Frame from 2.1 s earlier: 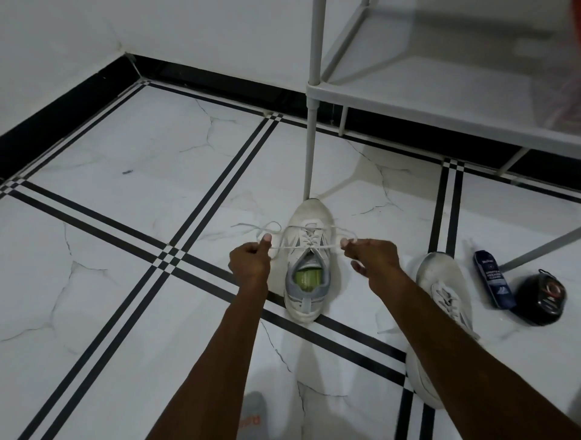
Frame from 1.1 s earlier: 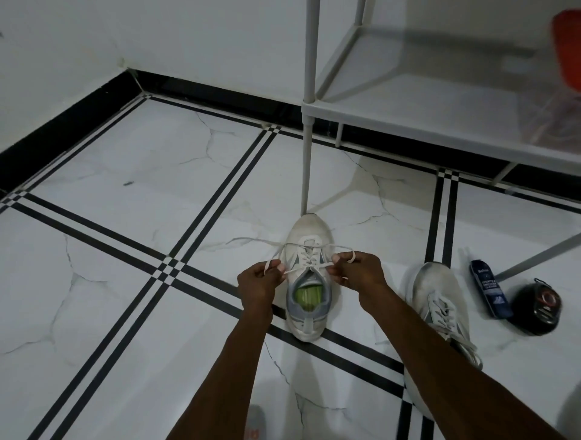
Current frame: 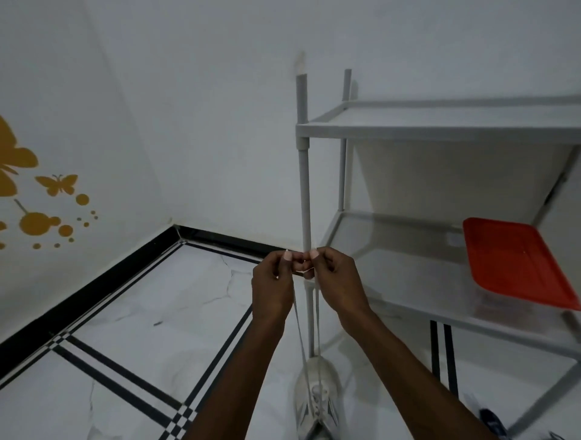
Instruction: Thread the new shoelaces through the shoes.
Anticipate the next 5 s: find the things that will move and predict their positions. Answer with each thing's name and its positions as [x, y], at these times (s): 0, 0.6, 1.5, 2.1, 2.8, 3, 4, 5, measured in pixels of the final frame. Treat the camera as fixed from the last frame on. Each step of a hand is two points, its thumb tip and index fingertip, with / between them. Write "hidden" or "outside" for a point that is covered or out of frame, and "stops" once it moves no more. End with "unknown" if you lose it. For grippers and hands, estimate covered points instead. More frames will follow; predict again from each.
white shoelace: [309, 349] [308, 339] [312, 384] [315, 398] [316, 400] [316, 404] [312, 383] [311, 402]
left hand: [286, 251]/[300, 257] [296, 251]/[296, 247] [284, 269]/[284, 270] [271, 400]/[273, 382] [299, 403]/[300, 405] [300, 406]/[298, 408] [299, 377]/[307, 366] [306, 395]/[294, 379]
right hand: [315, 249]/[304, 258] [304, 254]/[304, 251] [314, 283]/[315, 281] [402, 371]/[403, 360] [327, 408]/[329, 410] [331, 409]/[331, 412] [316, 384]/[320, 369] [318, 405]/[315, 398]

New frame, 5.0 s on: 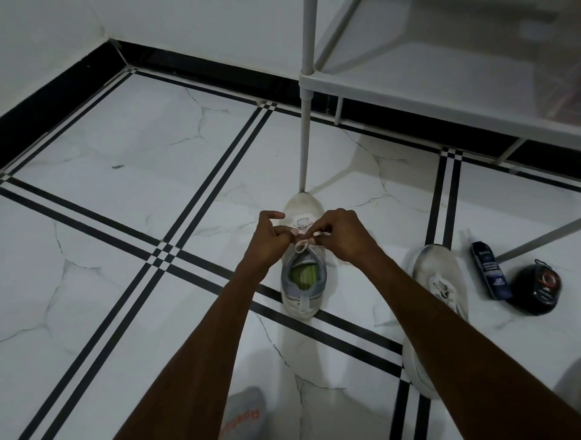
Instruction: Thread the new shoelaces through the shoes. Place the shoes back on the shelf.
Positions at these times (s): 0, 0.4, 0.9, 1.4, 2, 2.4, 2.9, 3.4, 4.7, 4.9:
white sneaker with green insole: [304, 257] [304, 257] [304, 257] [304, 257] [304, 257] [306, 258] [330, 256] [346, 257] [389, 235] [485, 172]
white sneaker with green insole: [441, 304] [441, 304] [441, 304] [441, 304] [441, 304] [441, 304] [441, 304] [446, 312] outside hidden
white shoelace: [302, 237] [301, 231] [303, 241] [302, 242] [302, 245] [303, 238] [333, 243] [351, 245] [399, 212] [514, 108]
left hand: [296, 231]/[283, 216] [296, 234]/[301, 216] [272, 248]/[270, 250] [257, 246]/[254, 244] [251, 254]/[249, 258] [292, 241]/[287, 234] [329, 262]/[315, 242] [342, 257]/[331, 240] [396, 286]/[356, 249] [516, 314]/[395, 206]
right hand: [310, 239]/[307, 233] [304, 225]/[308, 223] [334, 249]/[343, 248] [343, 252]/[349, 249] [358, 252]/[357, 253] [319, 243]/[317, 236] [395, 253]/[405, 242] [401, 278]/[412, 270] [519, 344]/[505, 294] outside

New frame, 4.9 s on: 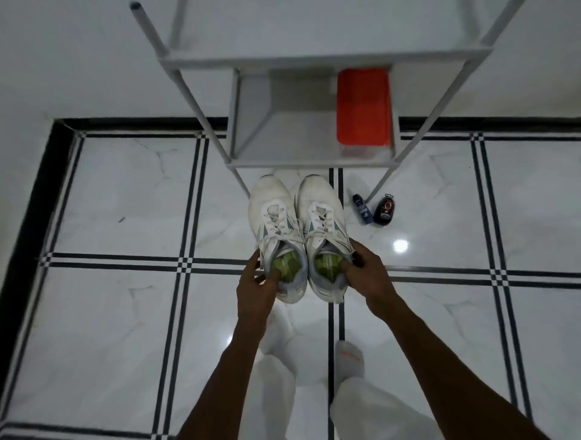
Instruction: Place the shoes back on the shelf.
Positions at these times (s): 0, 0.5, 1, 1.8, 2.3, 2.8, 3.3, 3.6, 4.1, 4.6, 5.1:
white sneaker with green insole: [279, 238] [245, 197] outside [250, 18] outside stops
white sneaker with green insole: [324, 237] [343, 179] outside outside outside stops
white shoelace: [277, 228] [231, 161] outside outside outside outside outside outside outside outside hidden
blue spray bottle: [361, 208] [361, 208] [361, 208] [361, 208] [361, 208] [361, 208] [359, 208] [364, 215] [478, 160] outside outside
black oval shoe polish sponge case: [384, 210] [384, 210] [384, 210] [384, 210] [384, 210] [384, 210] [386, 207] [397, 210] [535, 140] outside outside
left hand: [280, 268]/[264, 250] [227, 249]/[197, 206] outside outside [352, 26]/[350, 8] [386, 204]/[382, 198] [374, 205]/[352, 212] [373, 217]/[363, 216] [485, 167]/[477, 153] outside outside
right hand: [342, 265]/[339, 242] [381, 229]/[381, 175] outside outside [381, 27]/[379, 26] [417, 194]/[414, 191] [374, 209]/[390, 211] [384, 213]/[399, 215] [514, 150]/[532, 150] outside outside

